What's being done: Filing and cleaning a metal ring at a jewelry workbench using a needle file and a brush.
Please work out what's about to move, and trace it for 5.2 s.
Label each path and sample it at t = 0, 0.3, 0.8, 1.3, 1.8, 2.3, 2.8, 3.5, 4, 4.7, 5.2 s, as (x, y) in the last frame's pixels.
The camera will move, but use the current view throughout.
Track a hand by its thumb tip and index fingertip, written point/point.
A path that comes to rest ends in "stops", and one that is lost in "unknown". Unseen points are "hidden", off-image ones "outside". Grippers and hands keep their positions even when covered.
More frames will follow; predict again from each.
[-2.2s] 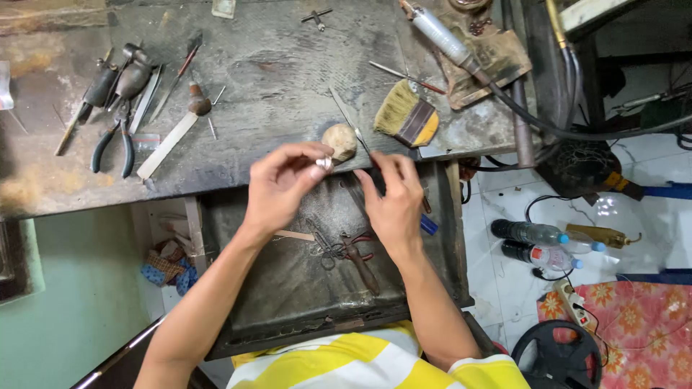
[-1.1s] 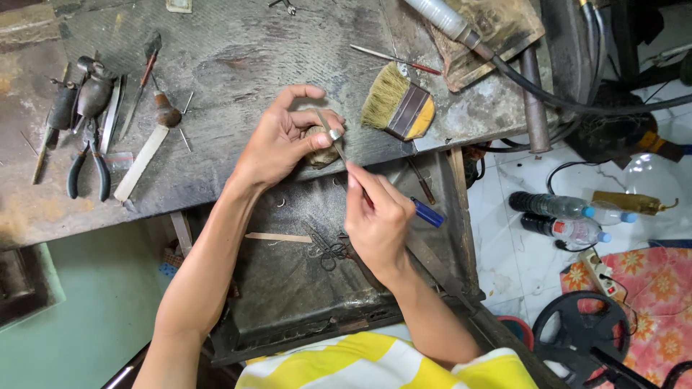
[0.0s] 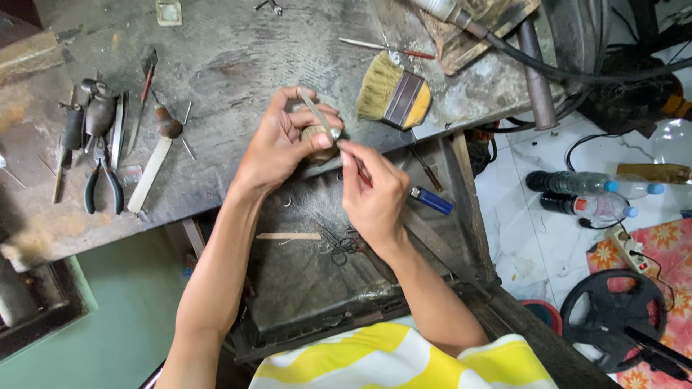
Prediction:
silver ring: (334, 133) (331, 134) (331, 135) (329, 135) (328, 134) (327, 128) (315, 118) (327, 125) (328, 123) (331, 128) (331, 128)
red-handled needle file: (331, 132) (357, 172) (349, 163) (337, 147) (325, 132) (326, 131) (354, 170) (357, 168) (360, 166) (338, 142) (333, 129)
left hand: (335, 142)/(315, 96) (331, 140)/(313, 96) (330, 141)/(314, 99) (330, 143)/(315, 101) (327, 140)/(314, 102) (322, 131)/(306, 97) (321, 122)/(294, 82) (324, 127)/(323, 114) (325, 125)/(318, 123) (327, 128)/(329, 125) (325, 128)/(324, 124)
right hand: (350, 158)/(340, 147) (373, 192)/(361, 181) (360, 180)/(353, 167) (348, 166)/(343, 154) (344, 152)/(335, 141) (339, 152)/(330, 144) (371, 184)/(359, 174) (371, 185)/(362, 176) (374, 185)/(368, 172) (346, 159)/(338, 148) (342, 148)/(332, 143)

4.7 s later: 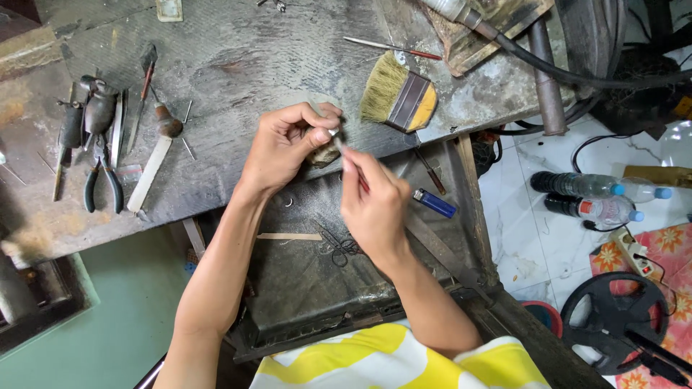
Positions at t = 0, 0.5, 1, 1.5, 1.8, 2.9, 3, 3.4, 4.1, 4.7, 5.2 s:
red-handled needle file: (339, 146) (335, 133) (353, 169) (364, 185) (341, 150) (334, 135) (348, 164) (344, 159) (336, 146) (332, 131) (331, 130)
right hand: (348, 164)/(339, 152) (344, 152)/(334, 147) (362, 181)/(354, 167) (377, 204)/(366, 195) (355, 166)/(346, 156) (350, 154)/(343, 138) (359, 187)/(354, 173) (358, 178)/(349, 164) (351, 165)/(340, 157) (350, 157)/(339, 145) (348, 154)/(334, 140)

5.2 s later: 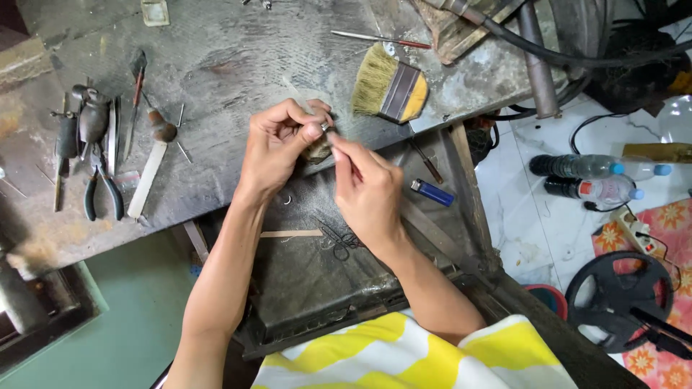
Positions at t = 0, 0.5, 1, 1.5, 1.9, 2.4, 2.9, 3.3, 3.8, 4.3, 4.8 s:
red-handled needle file: (322, 126) (352, 165) (342, 154) (325, 126) (327, 127) (334, 139) (362, 183) (359, 178) (360, 178) (339, 141) (326, 125)
left hand: (324, 126)/(317, 127) (325, 128)/(325, 119) (329, 130)/(327, 123) stops
right hand: (341, 148)/(326, 136) (364, 176)/(350, 162) (357, 172)/(346, 158) (344, 147)/(334, 134) (344, 146)/(335, 136) (350, 155)/(338, 144) (378, 197)/(362, 184) (373, 190)/(359, 179) (377, 194)/(364, 184) (354, 159)/(343, 149) (346, 147)/(334, 138)

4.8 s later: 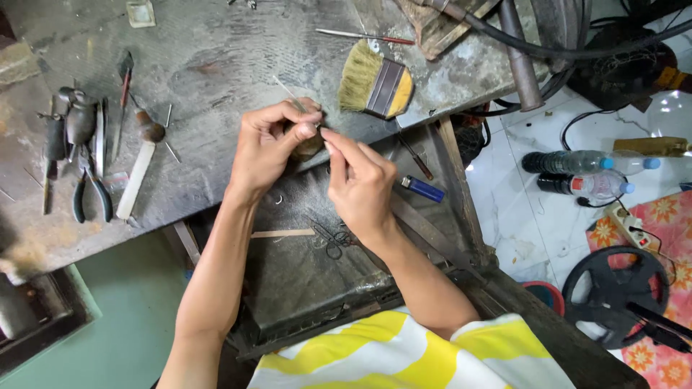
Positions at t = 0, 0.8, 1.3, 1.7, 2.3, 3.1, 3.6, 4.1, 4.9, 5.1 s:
red-handled needle file: (313, 121) (314, 128) (316, 136) (311, 121) (349, 171) (347, 163) (348, 162) (309, 119) (310, 124) (346, 170)
left hand: (316, 127)/(315, 125) (317, 135)/(315, 131) (318, 139)/(315, 132) (315, 132)/(313, 129) (315, 128)/(313, 124) (315, 133)/(303, 132) (311, 131)/(315, 120) (308, 122)/(285, 87) (313, 129)/(283, 96) (314, 131)/(282, 97)
right hand: (333, 143)/(320, 134) (333, 152)/(321, 141) (331, 153)/(317, 141) (332, 148)/(322, 138) (365, 186)/(350, 173) (366, 181)/(354, 169) (363, 177)/(351, 166) (333, 148)/(321, 133) (335, 146)/(320, 133) (364, 185)/(349, 170)

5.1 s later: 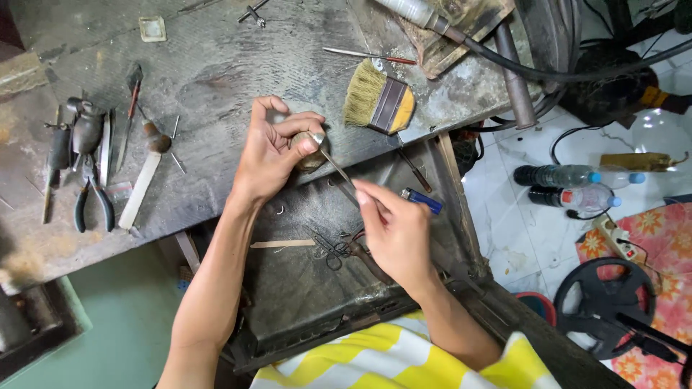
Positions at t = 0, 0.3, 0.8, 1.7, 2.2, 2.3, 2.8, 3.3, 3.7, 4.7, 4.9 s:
red-handled needle file: (349, 182) (311, 136) (325, 154) (324, 155) (335, 167) (348, 181) (347, 181) (347, 180) (314, 138) (318, 142) (334, 162)
left hand: (317, 143)/(286, 110) (317, 143)/(288, 113) (312, 141)/(288, 114) (313, 143)/(291, 119) (311, 141)/(289, 117) (312, 140)/(289, 117) (314, 142)/(290, 118) (313, 142)/(287, 121) (309, 139)/(285, 114) (313, 141)/(296, 103) (317, 144)/(301, 105)
right hand: (366, 197)/(352, 182) (333, 157)/(320, 151) (343, 175)/(331, 162) (343, 175)/(330, 161) (354, 189)/(341, 175) (367, 203)/(355, 189) (361, 200)/(352, 188) (360, 198)/(350, 186) (336, 161)/(321, 151) (342, 167)/(327, 154) (358, 184)/(343, 171)

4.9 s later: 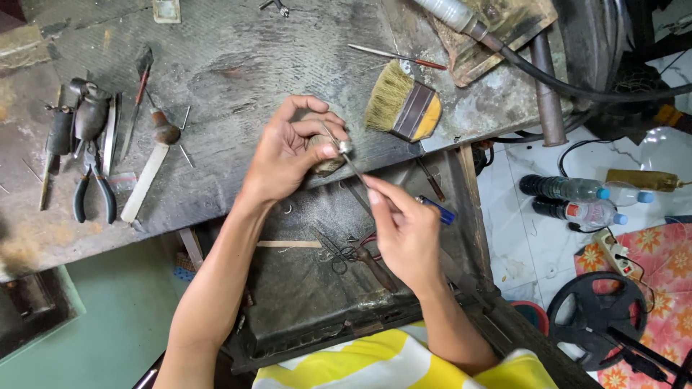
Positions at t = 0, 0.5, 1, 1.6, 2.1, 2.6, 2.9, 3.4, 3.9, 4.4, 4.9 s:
red-handled needle file: (356, 172) (336, 143) (340, 144) (359, 174) (377, 197) (367, 185) (369, 192) (367, 189) (359, 177) (338, 139) (339, 139)
right hand: (379, 197)/(364, 182) (360, 169)/(345, 153) (364, 169)/(350, 155) (381, 203)/(366, 187) (394, 220)/(383, 207) (380, 203)/(367, 187) (387, 215)/(374, 200) (378, 208)/(368, 193) (369, 199)/(359, 184) (359, 169)/(350, 153) (360, 172)/(351, 156)

